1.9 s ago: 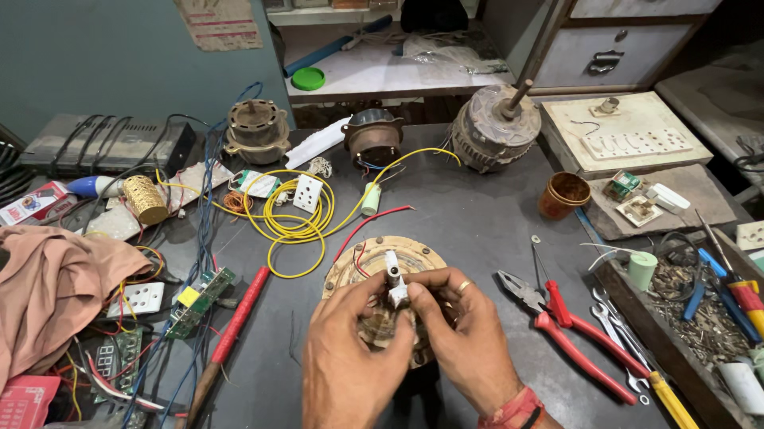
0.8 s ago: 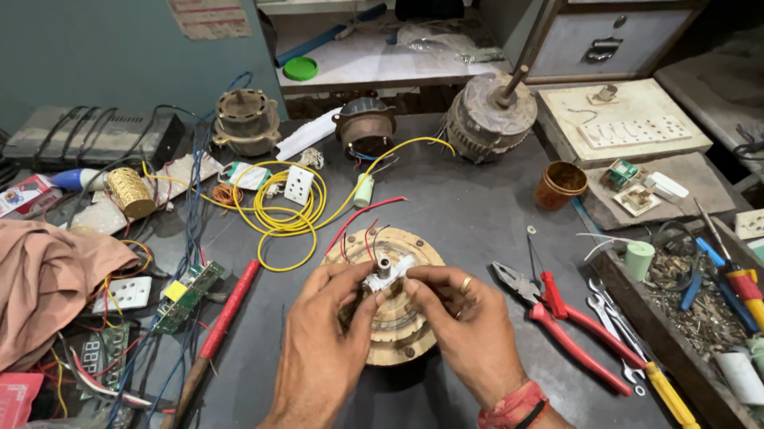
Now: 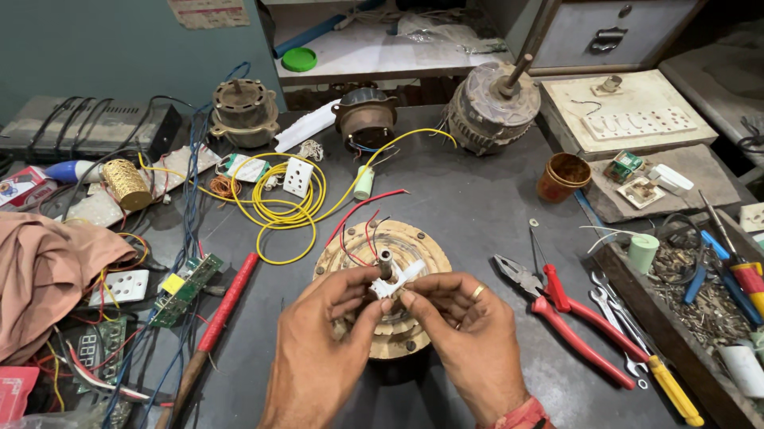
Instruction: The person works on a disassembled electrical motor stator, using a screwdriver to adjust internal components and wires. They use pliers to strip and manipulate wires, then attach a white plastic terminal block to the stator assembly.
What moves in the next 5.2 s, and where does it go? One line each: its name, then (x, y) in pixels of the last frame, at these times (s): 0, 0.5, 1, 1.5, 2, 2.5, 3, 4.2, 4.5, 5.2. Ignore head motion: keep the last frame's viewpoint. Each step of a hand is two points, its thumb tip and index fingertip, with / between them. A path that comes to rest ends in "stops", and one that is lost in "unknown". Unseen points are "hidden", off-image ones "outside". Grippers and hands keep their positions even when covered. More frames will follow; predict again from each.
white plastic terminal block: (395, 281) (398, 278) (395, 274) (395, 269) (392, 264) stops
red-handled screwdriver: (550, 278) (550, 278) (550, 278) (550, 278) (550, 278) (550, 278) (560, 260) (453, 300) stops
left hand: (383, 300)/(377, 264) (386, 301)/(380, 265) (381, 299)/(373, 264) (385, 295)/(376, 262) (393, 284)/(375, 250) stops
right hand: (411, 300)/(416, 286) (411, 293)/(418, 282) (407, 287)/(411, 276) (407, 285)/(411, 273) (410, 279)/(407, 270) (458, 264)/(456, 249) (551, 272)/(559, 264) (453, 322)/(447, 288) (453, 321)/(447, 289) (445, 317)/(443, 291)

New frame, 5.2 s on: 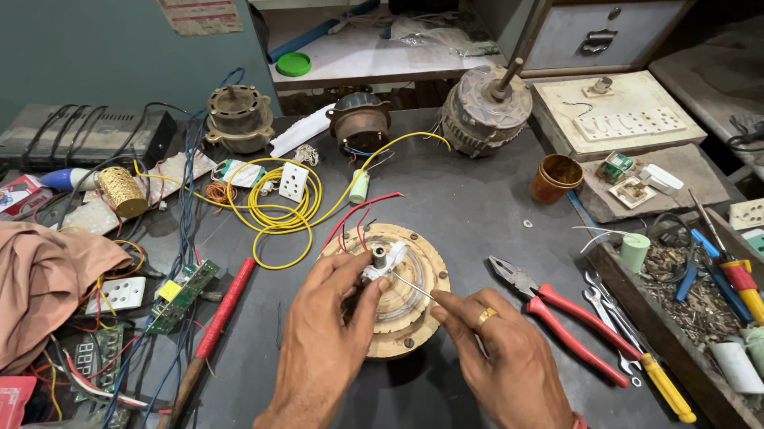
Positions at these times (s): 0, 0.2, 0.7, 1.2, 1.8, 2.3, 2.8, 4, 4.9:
red-handled screwdriver: (442, 305) (447, 307) (449, 307) (439, 312) (436, 319) (434, 321) (428, 315) (508, 308) (445, 330)
right hand: (439, 319)/(437, 293) (442, 310)/(443, 296) (439, 311)/(439, 303) (432, 312)/(413, 315) (441, 307)/(423, 320) (432, 317)/(425, 321) (432, 305)/(423, 310) (511, 287)/(475, 292) (439, 341)/(445, 319)

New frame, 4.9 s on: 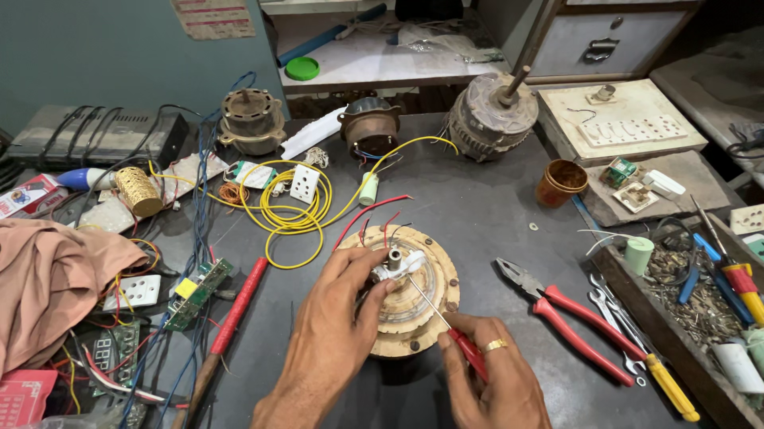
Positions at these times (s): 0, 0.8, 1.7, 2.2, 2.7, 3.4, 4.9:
red-handled screwdriver: (451, 330) (439, 336) (439, 323) (499, 296) (495, 337) stops
pale green capacitor with white leads: (639, 255) (639, 255) (639, 255) (639, 255) (639, 255) (483, 250) (439, 366)
left hand: (384, 285)/(381, 251) (384, 287)/(381, 253) (384, 284)/(380, 254) (385, 285)/(382, 254) (392, 288)/(382, 252) (379, 282)/(385, 249) (441, 320)/(439, 323)
right hand: (445, 341)/(451, 319) (436, 345)/(442, 323) (446, 312)/(419, 322) (488, 293)/(487, 310) (538, 278)/(543, 262) (511, 240)/(495, 227) (453, 304)/(437, 292)

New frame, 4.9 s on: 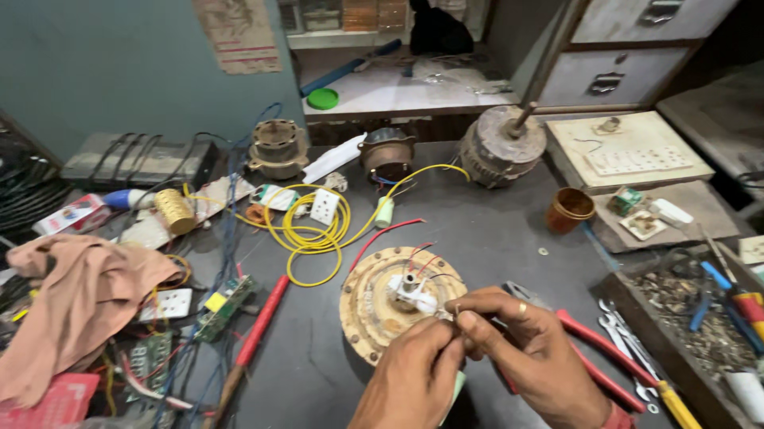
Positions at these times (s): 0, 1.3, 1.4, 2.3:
pale green capacitor with white leads: (457, 385) (408, 345) (404, 348) (398, 345)
left hand: (459, 341)/(457, 344) (449, 312)/(444, 312) (448, 316)/(441, 317) (437, 310)/(425, 308)
right hand: (470, 326)/(455, 314) (476, 316)/(470, 311) (472, 320)/(469, 316) (471, 310)/(453, 303)

